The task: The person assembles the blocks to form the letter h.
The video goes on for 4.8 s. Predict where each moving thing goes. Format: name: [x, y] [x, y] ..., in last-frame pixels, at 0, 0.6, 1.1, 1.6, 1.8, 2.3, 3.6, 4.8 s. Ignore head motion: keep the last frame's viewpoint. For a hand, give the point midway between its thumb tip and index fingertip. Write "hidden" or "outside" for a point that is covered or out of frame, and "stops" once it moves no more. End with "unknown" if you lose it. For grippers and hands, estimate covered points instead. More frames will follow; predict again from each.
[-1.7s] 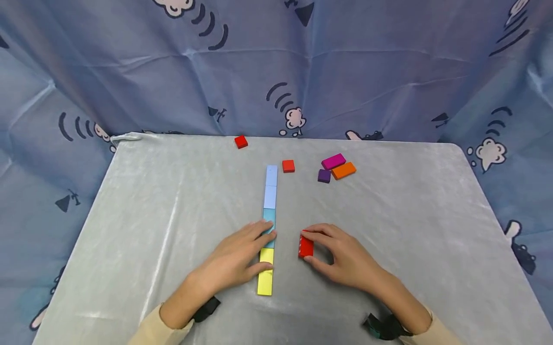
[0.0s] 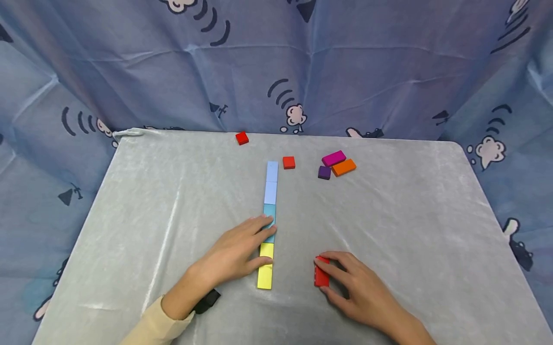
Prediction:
right hand: [326, 275] [330, 277] [331, 277] [331, 278] [331, 277] [333, 278] [353, 201] [350, 167]

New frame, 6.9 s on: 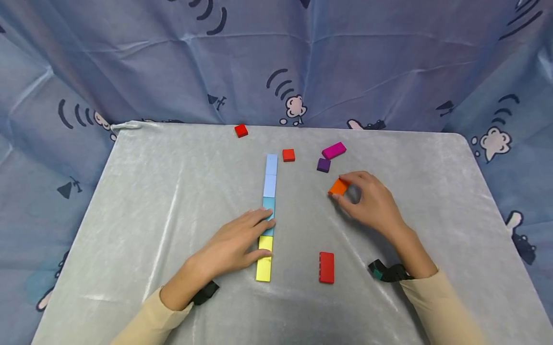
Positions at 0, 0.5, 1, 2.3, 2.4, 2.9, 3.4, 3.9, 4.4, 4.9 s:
long orange block: [340, 187] [331, 209] [325, 226] [327, 237] stops
right hand: [347, 188] [339, 210] [332, 228] [333, 243] [333, 244] [330, 255] [330, 260] stops

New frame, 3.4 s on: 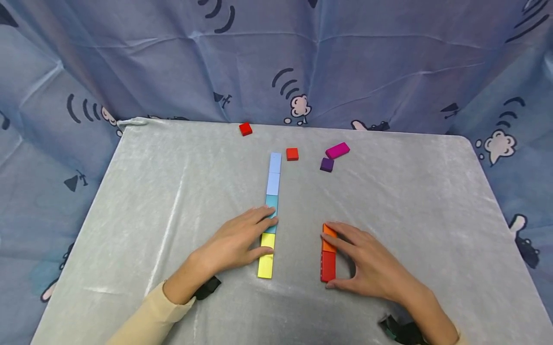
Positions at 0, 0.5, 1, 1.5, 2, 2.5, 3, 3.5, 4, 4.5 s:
right hand: [332, 259] [332, 259] [332, 258] [332, 259] [343, 233] [344, 194] [336, 184] [330, 174] stops

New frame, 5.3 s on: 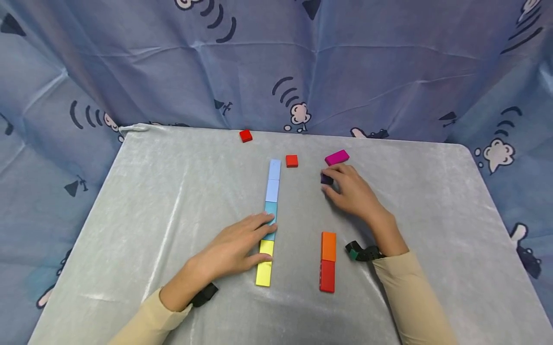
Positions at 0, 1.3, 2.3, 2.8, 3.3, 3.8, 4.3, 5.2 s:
small purple block: [327, 178] [326, 187] [328, 220] [330, 224] stops
right hand: [332, 179] [332, 185] [334, 220] [336, 224] [335, 225] [334, 226] [335, 225] [333, 236]

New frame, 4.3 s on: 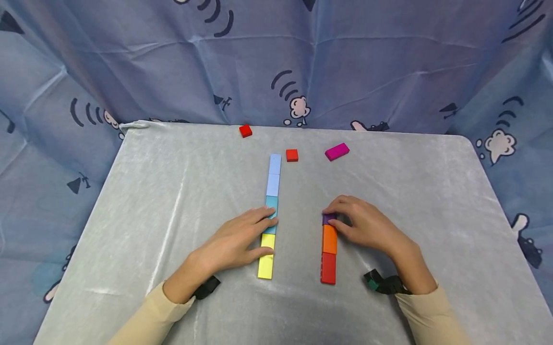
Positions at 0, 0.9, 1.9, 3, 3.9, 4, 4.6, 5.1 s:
left hand: [284, 236] [284, 235] [283, 235] [284, 234] [284, 235] [285, 235] [279, 231] [295, 217]
right hand: [335, 219] [333, 230] [332, 253] [331, 254] [336, 247] stops

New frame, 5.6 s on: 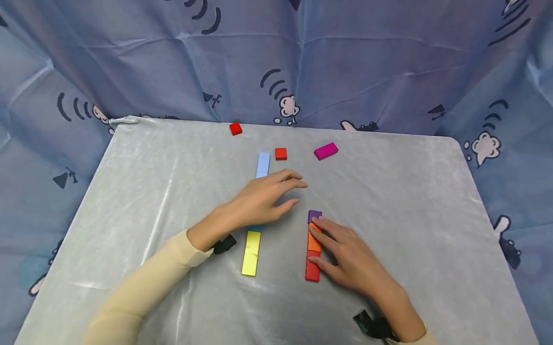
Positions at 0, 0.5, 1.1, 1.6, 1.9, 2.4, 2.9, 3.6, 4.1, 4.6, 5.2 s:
long magenta block: [326, 151] [326, 151] [326, 151] [327, 152] [327, 151] [327, 153] [323, 158] [313, 177] [293, 191] [287, 196] [283, 195]
left hand: [310, 195] [330, 168] [339, 153] [340, 147] [337, 152] [334, 154] [332, 160] [324, 177] [306, 191] [303, 195] [297, 196]

